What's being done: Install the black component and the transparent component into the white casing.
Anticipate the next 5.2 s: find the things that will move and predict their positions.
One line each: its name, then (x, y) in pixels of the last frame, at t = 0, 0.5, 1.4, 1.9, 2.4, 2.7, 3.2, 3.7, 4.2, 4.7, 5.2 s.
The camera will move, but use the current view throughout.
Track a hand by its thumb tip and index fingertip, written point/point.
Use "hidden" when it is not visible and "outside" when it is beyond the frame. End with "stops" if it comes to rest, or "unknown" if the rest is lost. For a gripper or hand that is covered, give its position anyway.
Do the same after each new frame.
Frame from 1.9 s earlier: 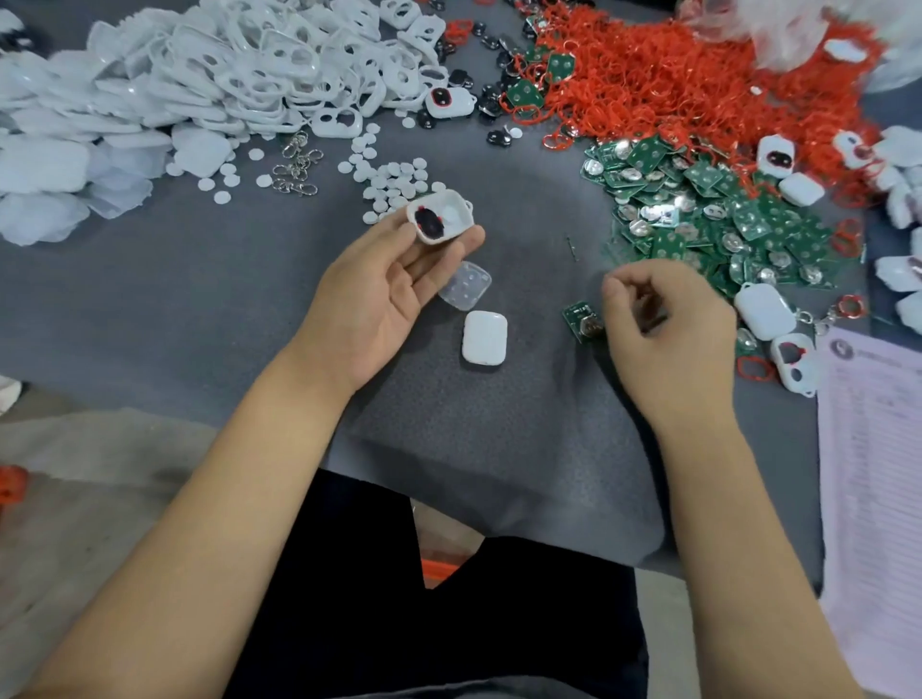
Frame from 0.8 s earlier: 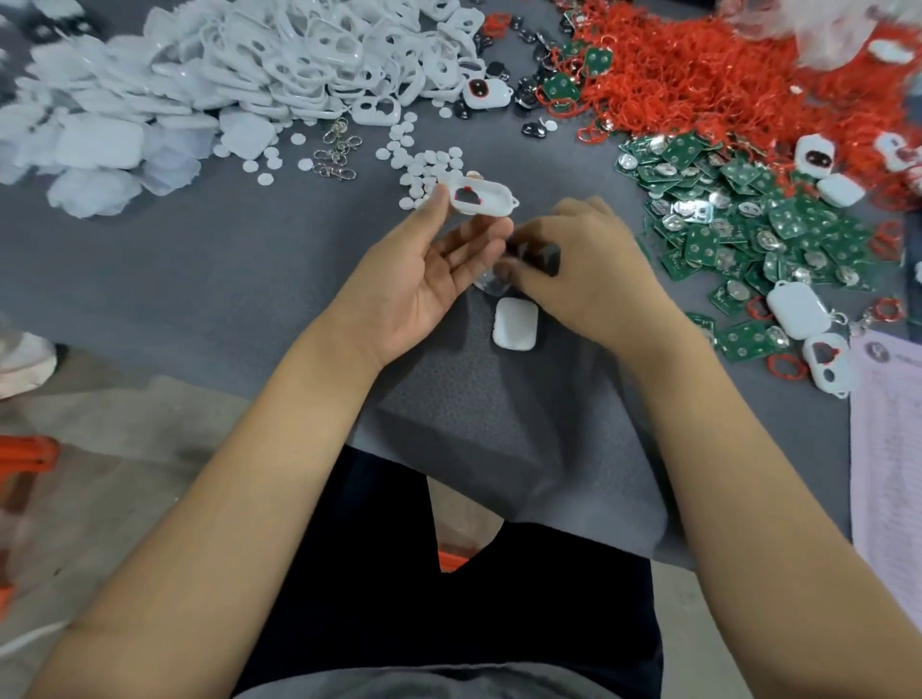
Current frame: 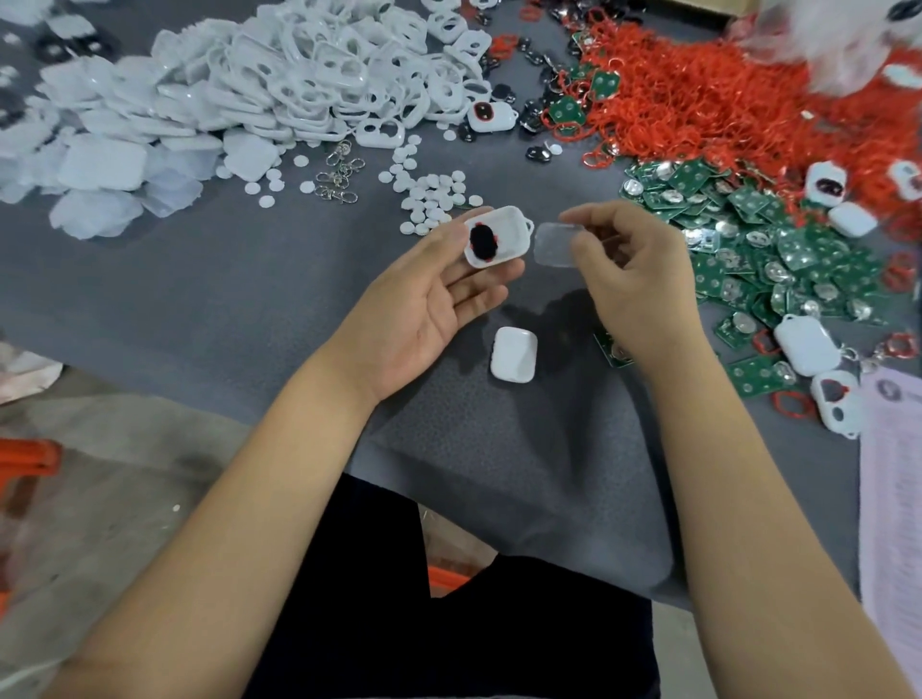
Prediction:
white casing with black and red window: (497, 236) (505, 244) (513, 257) (514, 259) (511, 259) (507, 260) (506, 260) (508, 258) (501, 258) (506, 261) (511, 260)
transparent plastic insert: (558, 245) (576, 205) (514, 254) (514, 256) (512, 258) (506, 258) (505, 260) (507, 258) (501, 259) (506, 261) (511, 262)
left hand: (462, 229)/(494, 214) (473, 239)/(504, 222) (495, 273)/(516, 241) (499, 288)/(510, 242) (496, 289)/(506, 245) (497, 288)/(504, 245) (497, 288)/(510, 246) (493, 286)/(505, 242) (491, 274)/(505, 244) (492, 265)/(502, 255) (495, 264)/(502, 254)
right hand: (582, 235)/(562, 224) (602, 215)/(600, 202) (542, 236)/(535, 230) (545, 237)/(536, 230) (538, 242)/(529, 233) (531, 244)/(525, 234) (528, 246)/(525, 234) (536, 247)/(531, 228) (524, 258)/(511, 244) (519, 260)/(512, 251) (521, 266)/(510, 260)

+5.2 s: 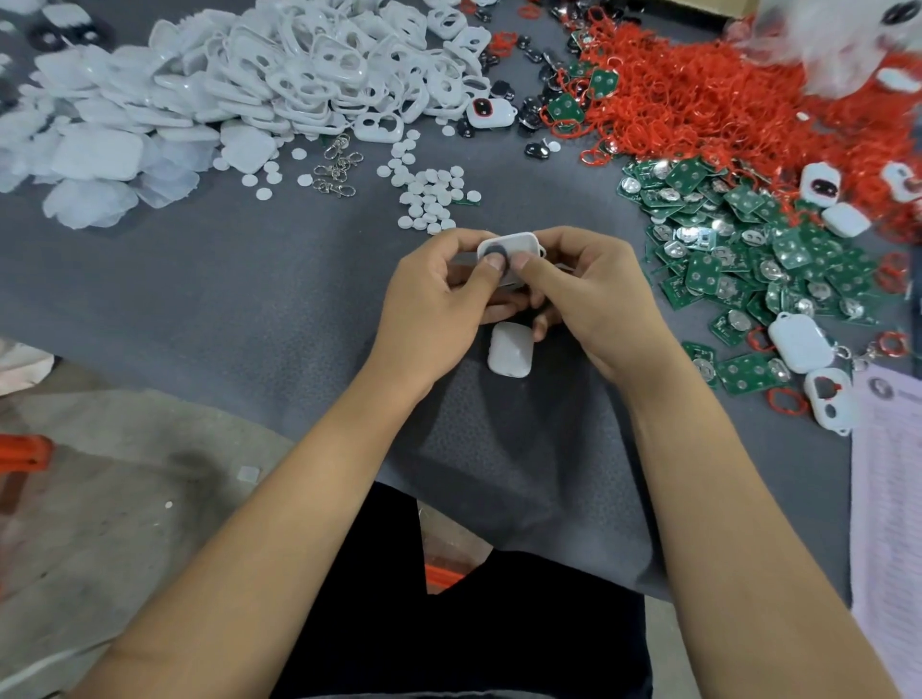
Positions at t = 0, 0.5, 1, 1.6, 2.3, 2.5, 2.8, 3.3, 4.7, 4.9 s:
white casing with black and red window: (509, 255) (514, 258) (513, 260) (523, 269) (522, 267) (521, 266) (502, 271) (515, 261) stops
transparent plastic insert: (509, 257) (514, 260) (513, 260) (522, 270) (521, 269) (520, 267) hidden hidden hidden hidden
green circuit board: hidden hidden hidden (617, 343) (610, 328) (582, 284) (515, 249) (515, 260) (514, 265) (513, 269)
left hand: (493, 259)/(500, 249) (495, 268)/(504, 257) (494, 266)/(504, 262) (492, 255)/(512, 274) (483, 250)/(516, 262) (484, 250)/(515, 255) (475, 249)/(509, 248) (480, 249)/(511, 251) (485, 256)/(516, 252) (491, 262)/(516, 255)
right hand: (519, 261)/(508, 255) (521, 266)/(514, 264) (521, 263)/(505, 259) (691, 311)/(674, 304) (613, 342)/(625, 333) (593, 277)/(606, 261) (535, 244)/(543, 233) (541, 250)/(546, 243) (541, 251)/(540, 247) (540, 258)/(541, 255)

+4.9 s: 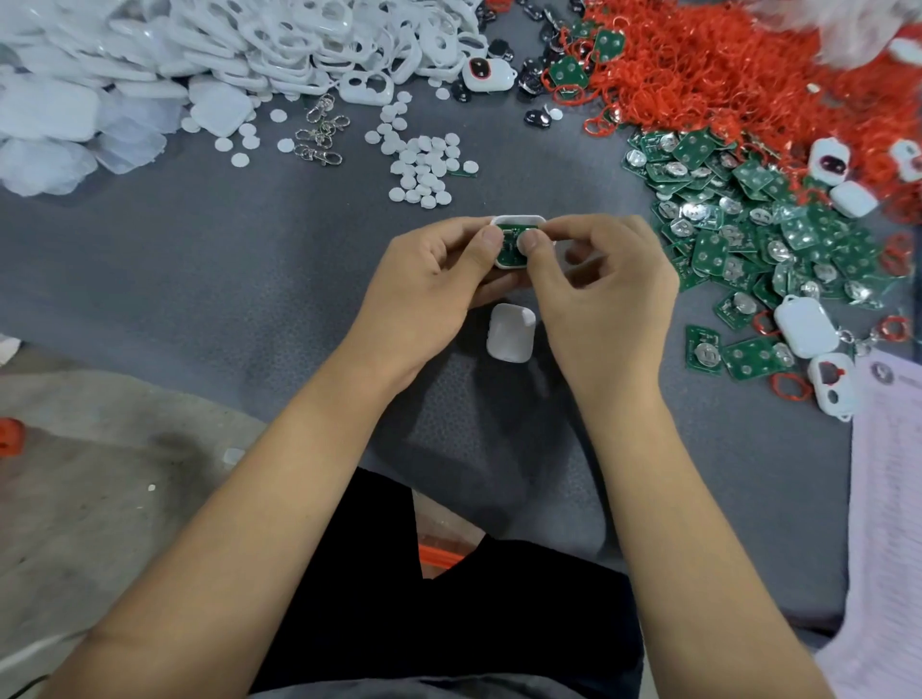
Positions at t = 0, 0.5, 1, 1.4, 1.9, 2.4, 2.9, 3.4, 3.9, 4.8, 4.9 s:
white casing with black and red window: (517, 239) (521, 237) (520, 238) (510, 234) (495, 232) (501, 238) (494, 233) (491, 241) (496, 245) (491, 276) (490, 279)
green circuit board: (514, 246) (519, 243) (520, 242) (510, 237) (497, 236) (504, 243) (494, 238) (492, 244) (493, 246) (493, 280) (497, 283)
white back cover: (510, 333) (510, 333) (510, 333) (510, 333) (528, 326) (618, 265) (608, 222) (594, 203) (576, 215) (503, 247) (501, 250)
left hand: (491, 239)/(517, 232) (495, 240)/(519, 226) (497, 236)/(519, 227) (487, 230)/(506, 227) (490, 228)/(486, 229) (495, 232)/(509, 226) (491, 226)/(507, 221) (489, 232)/(511, 232) (504, 253)/(517, 240) (456, 194)/(529, 256) (455, 193)/(528, 255)
right hand: (544, 236)/(544, 233) (534, 240)/(545, 238) (532, 244)/(541, 239) (603, 228)/(576, 270) (508, 338)/(534, 301) (613, 265)/(591, 265) (625, 228)/(611, 186) (602, 197)/(588, 209) (582, 212)/(589, 181) (519, 257)/(525, 211) (517, 261)/(524, 216)

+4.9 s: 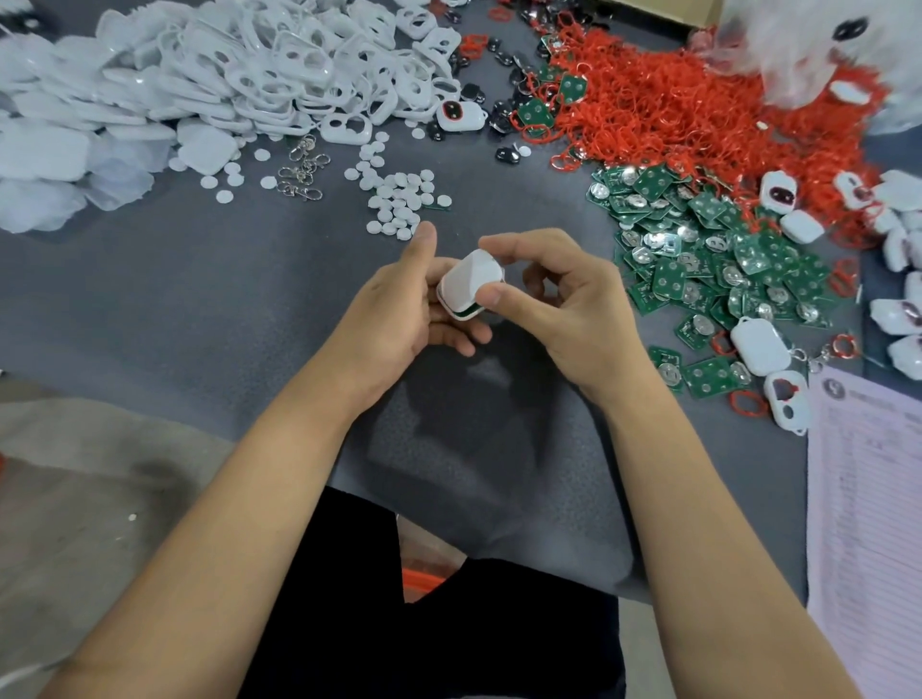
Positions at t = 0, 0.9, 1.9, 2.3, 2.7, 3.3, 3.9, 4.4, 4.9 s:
white casing with black and red window: (461, 306) (499, 257) (496, 266) (494, 272) (493, 269) (478, 259) (486, 261) (498, 261) (487, 267)
green circuit board: (468, 310) hidden hidden hidden hidden hidden (499, 268) (501, 260) (487, 267)
white back cover: (470, 280) (499, 257) (496, 262) (494, 267) (494, 264) (479, 249) (483, 250) (474, 240) (455, 245)
left hand: (426, 227)/(497, 283) (480, 248)/(497, 249) (476, 260)/(489, 243) (482, 267)/(494, 249) (494, 293)/(489, 243) (476, 277)/(478, 236) (476, 283)/(486, 232) (472, 263)/(480, 224) (452, 253)/(460, 238)
right hand: (484, 290)/(491, 248) (510, 256)/(499, 262) (518, 250)/(501, 246) (516, 244)/(502, 255) (526, 242)/(498, 252) (511, 276)/(509, 235) (512, 273)/(512, 227) (522, 269)/(519, 237) (504, 280)/(512, 252)

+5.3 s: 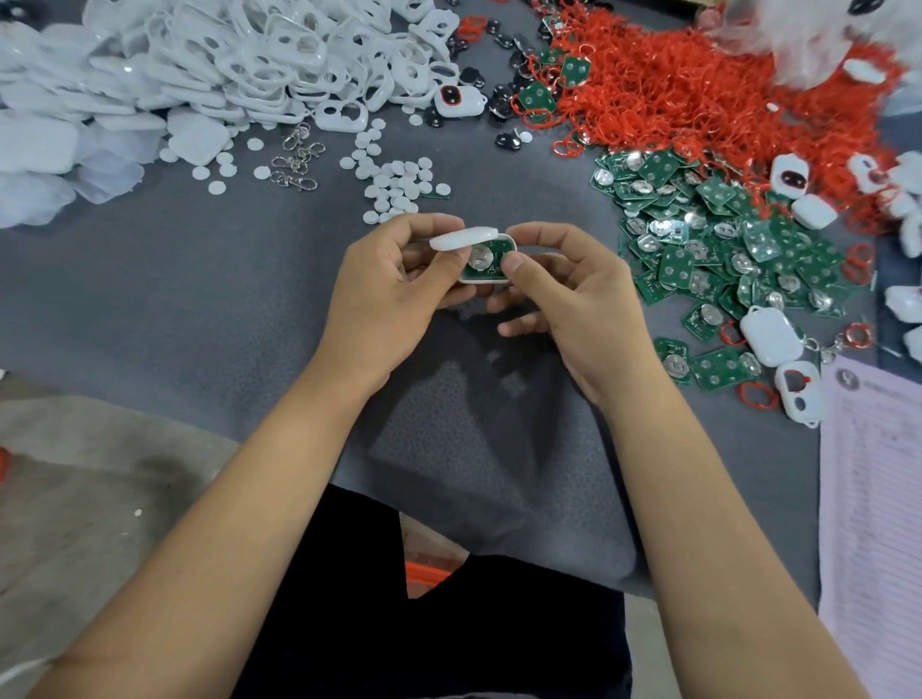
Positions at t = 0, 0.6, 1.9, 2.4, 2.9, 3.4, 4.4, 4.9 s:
white casing with black and red window: (487, 259) (494, 280) (487, 262) (489, 264) (493, 266) (489, 264) (494, 264) (494, 244)
green circuit board: (487, 259) (484, 287) hidden hidden hidden hidden hidden hidden
white back cover: (462, 238) (475, 255) (489, 256) (489, 261) (493, 263) (489, 261) (494, 261) hidden
left hand: (459, 249)/(459, 233) (473, 267)/(477, 249) (436, 250)/(473, 240) (465, 256)/(472, 240) (467, 258)/(478, 242) (467, 253)/(482, 267) (478, 261)/(487, 244) (473, 249)/(475, 216)
right hand: (512, 264)/(509, 244) (491, 257)/(481, 240) (497, 281)/(511, 251) (523, 248)/(518, 240) (517, 249)/(504, 261) (514, 246)/(500, 258) (508, 264)/(494, 257) (518, 260)/(510, 229)

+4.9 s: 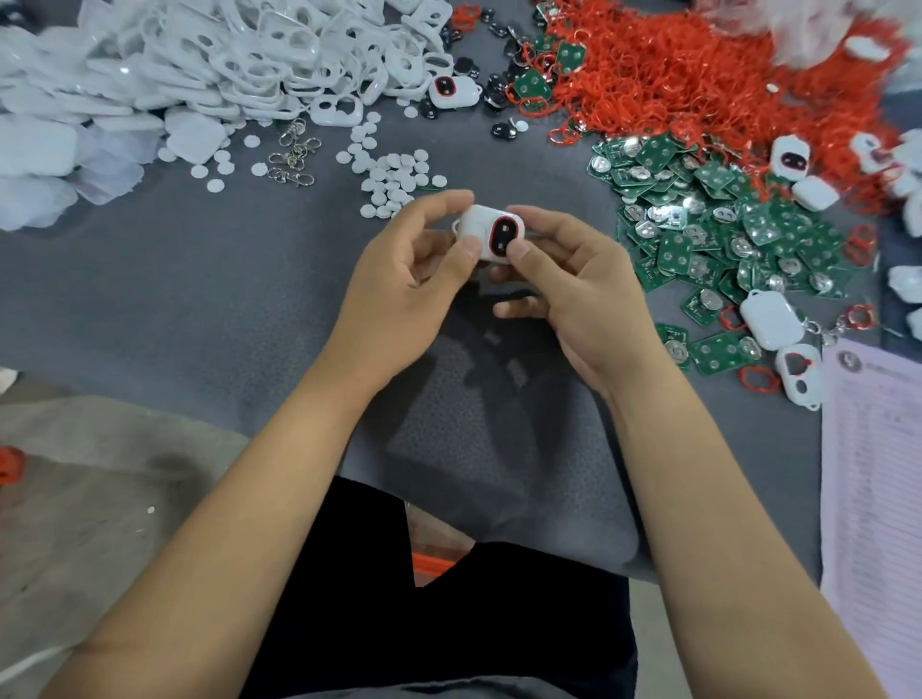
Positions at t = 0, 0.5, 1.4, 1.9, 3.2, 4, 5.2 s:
white casing with black and red window: (490, 233) (501, 242) (494, 249) (489, 261) (487, 259) (510, 245) hidden
left hand: (469, 239)/(471, 206) (489, 254)/(488, 243) (471, 244)/(486, 228) (475, 243)/(479, 239) (467, 250)/(477, 242) (475, 245)/(490, 223) (768, 288)/(783, 310)
right hand: (515, 249)/(506, 219) (532, 229)/(505, 222) (517, 235)/(492, 229) (502, 251)/(487, 250) (513, 245)/(486, 236) (519, 257)/(504, 239) outside

